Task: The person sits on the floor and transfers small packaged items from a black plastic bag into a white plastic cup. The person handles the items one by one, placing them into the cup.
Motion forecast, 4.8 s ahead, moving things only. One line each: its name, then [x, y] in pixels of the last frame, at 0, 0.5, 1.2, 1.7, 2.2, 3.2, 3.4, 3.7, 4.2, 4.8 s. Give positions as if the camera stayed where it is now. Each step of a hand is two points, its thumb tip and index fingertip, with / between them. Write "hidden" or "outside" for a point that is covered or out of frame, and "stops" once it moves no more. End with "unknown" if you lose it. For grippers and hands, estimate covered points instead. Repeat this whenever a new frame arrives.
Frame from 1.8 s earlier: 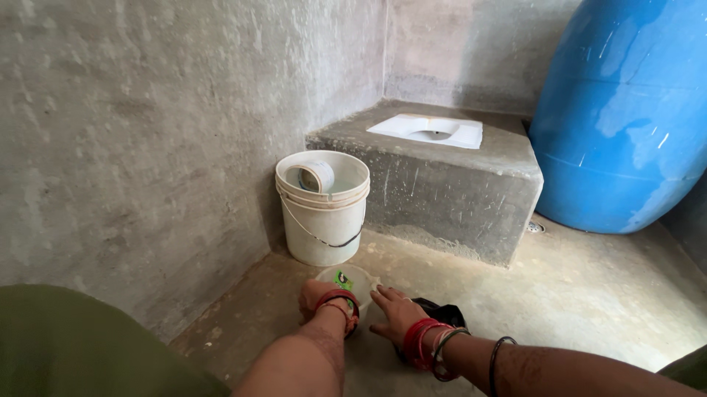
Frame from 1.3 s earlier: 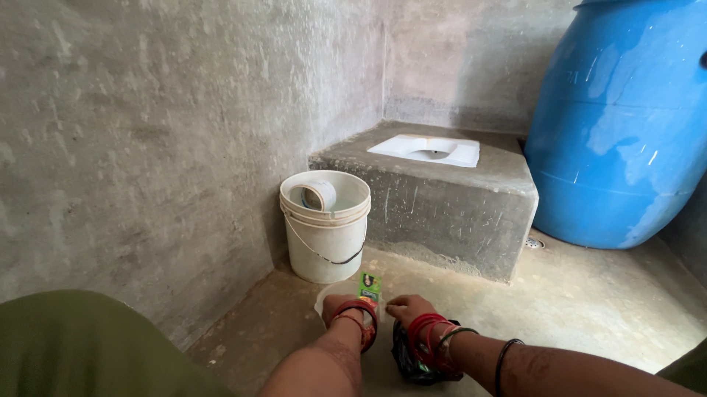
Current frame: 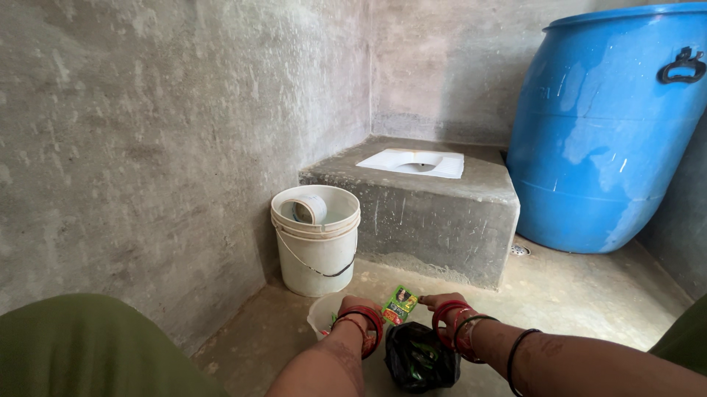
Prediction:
black plastic bag: [421, 357] [421, 357] [421, 357] [421, 357] [421, 357] [419, 323] [423, 325] [427, 320] [426, 318] [425, 313]
green sachet: [399, 305] [401, 306] [408, 310] [410, 314] [419, 328] [422, 334] [425, 334] [429, 335] [429, 338] [430, 343]
left hand: [381, 310]/[384, 310] [379, 324]/[379, 319] [384, 322]/[383, 319] [381, 329]/[384, 321] [397, 335]/[392, 335] [402, 323]/[406, 327] [405, 323]/[409, 332] [413, 324]/[416, 331] [414, 328]/[419, 333] [426, 347]/[420, 346]
right hand: [421, 297]/[429, 306] [425, 301]/[426, 299] [430, 304]/[445, 314] [439, 308]/[452, 320] [448, 321]/[458, 335] [442, 356]/[452, 369] [449, 357]/[460, 370] [453, 357]/[467, 366] stops

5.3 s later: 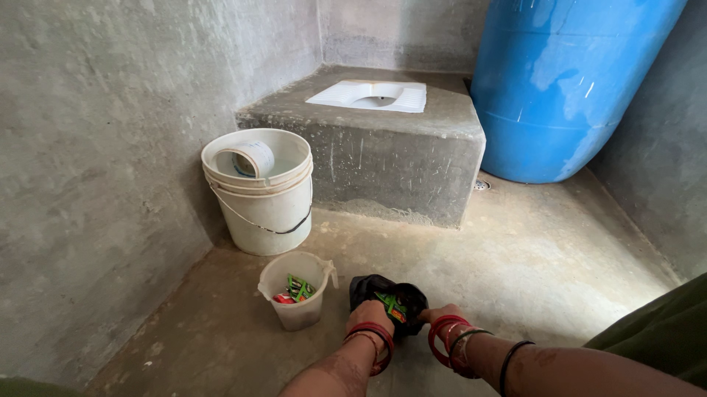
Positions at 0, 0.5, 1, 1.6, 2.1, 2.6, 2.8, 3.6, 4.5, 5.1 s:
black plastic bag: [392, 304] [390, 314] [388, 322] [376, 344] [380, 321] stops
left hand: [385, 325]/[378, 327] [372, 324]/[365, 318] [363, 310]/[362, 314] [349, 303]/[340, 299] [304, 307]/[306, 308] [288, 308]/[283, 301] [288, 309]/[283, 306] [278, 299]/[274, 298] [292, 300]/[278, 293] [286, 298]/[277, 297]
right hand: [420, 316]/[434, 328] [422, 314]/[432, 328] [395, 301]/[410, 296] [361, 296]/[365, 279] [345, 304]/[346, 283] [324, 315]/[327, 287] [318, 320]/[322, 291] [307, 350]/[301, 300] stops

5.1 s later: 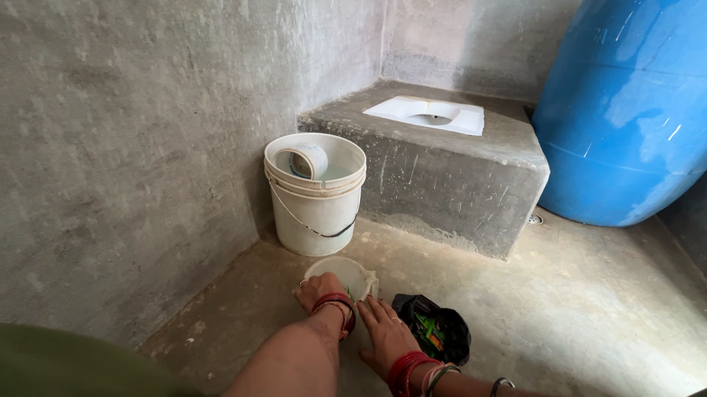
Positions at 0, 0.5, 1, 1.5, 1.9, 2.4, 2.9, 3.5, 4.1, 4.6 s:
green sachet: hidden hidden [346, 290] [345, 289] [351, 281] [383, 266] [411, 279] [421, 292] [420, 293] [423, 307]
left hand: [343, 298]/[334, 295] [340, 301]/[334, 294] [338, 294]/[332, 289] [341, 297]/[326, 289] [320, 275]/[322, 283] [361, 282]/[364, 276] [389, 293]/[386, 287] [395, 306]/[394, 300] [398, 297]/[393, 302] [405, 307]/[400, 311]
right hand: [362, 354]/[360, 300] [360, 352]/[358, 300] [362, 355]/[361, 301] [366, 353]/[363, 304] [369, 326]/[371, 290] [397, 281]/[402, 283] [443, 271]/[436, 271] [445, 279]/[457, 293] [444, 284]/[452, 290] [446, 303]/[447, 301]

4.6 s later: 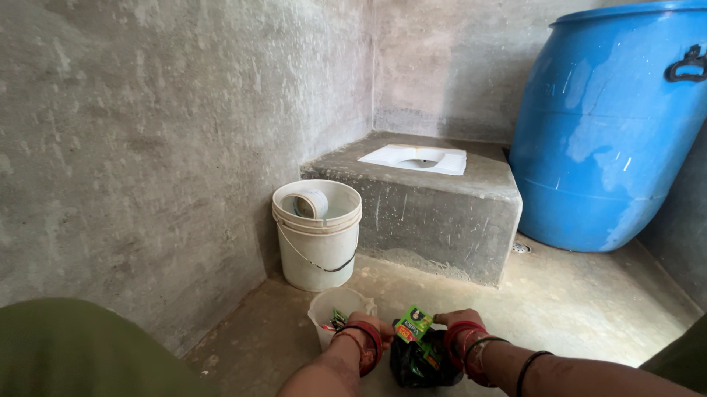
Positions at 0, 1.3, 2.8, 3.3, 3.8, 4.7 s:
black plastic bag: [425, 358] [425, 358] [425, 358] [425, 358] [433, 342] [436, 339]
green sachet: [413, 325] [409, 328] [427, 333] [431, 332] [431, 341] [438, 326]
left hand: [397, 325]/[393, 329] [380, 331]/[377, 338] [407, 330]/[411, 332] [403, 345]/[395, 346] [403, 326]/[416, 333] [421, 319]/[431, 323]
right hand: [433, 321]/[435, 320] [430, 328]/[434, 328] [450, 333]/[455, 332] [452, 333]/[459, 335] [458, 334]/[458, 332] [455, 343]/[457, 344]

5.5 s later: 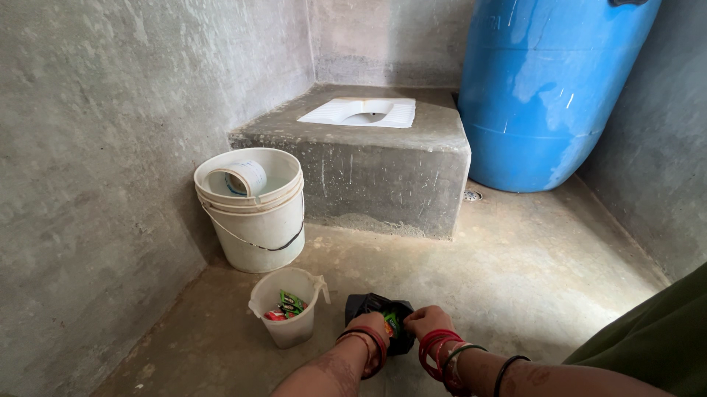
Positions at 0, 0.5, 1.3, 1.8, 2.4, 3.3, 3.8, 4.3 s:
black plastic bag: [383, 322] [375, 324] [374, 330] [349, 317] [351, 321] [359, 323] [357, 337] [348, 331]
left hand: [381, 343]/[374, 340] [364, 337]/[354, 314] [358, 320]/[359, 315] [372, 341]/[363, 327] [350, 330]/[343, 301] [332, 328]/[332, 321] [328, 316]/[328, 313] [277, 295]/[283, 297]
right hand: [407, 322]/[409, 323] [410, 330]/[406, 321] [379, 317]/[373, 310] [370, 321]/[365, 311] [362, 315]/[361, 294] [374, 301]/[375, 292] [358, 303]/[361, 296] [322, 322]/[314, 293]

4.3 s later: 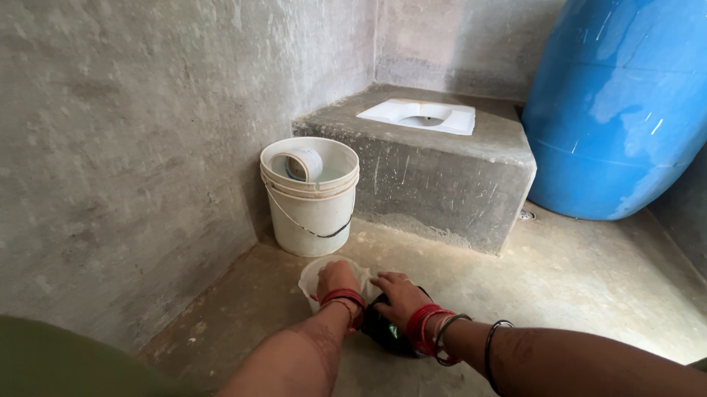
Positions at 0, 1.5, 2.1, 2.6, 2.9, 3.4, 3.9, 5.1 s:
green sachet: hidden hidden hidden [344, 285] [347, 274] [368, 271] [386, 273] [395, 285]
left hand: [342, 272]/[345, 276] [339, 277]/[341, 284] [341, 278]/[344, 285] [336, 277]/[339, 282] [336, 268]/[338, 273] [346, 258]/[356, 266] [362, 253]/[364, 257] [370, 262]/[372, 265]
right hand: [379, 306]/[373, 277] [373, 319]/[363, 280] [372, 318]/[363, 280] [374, 319]/[367, 279] [380, 302]/[380, 271] [393, 277]/[397, 277] [405, 275]/[406, 275] [412, 278]/[410, 280]

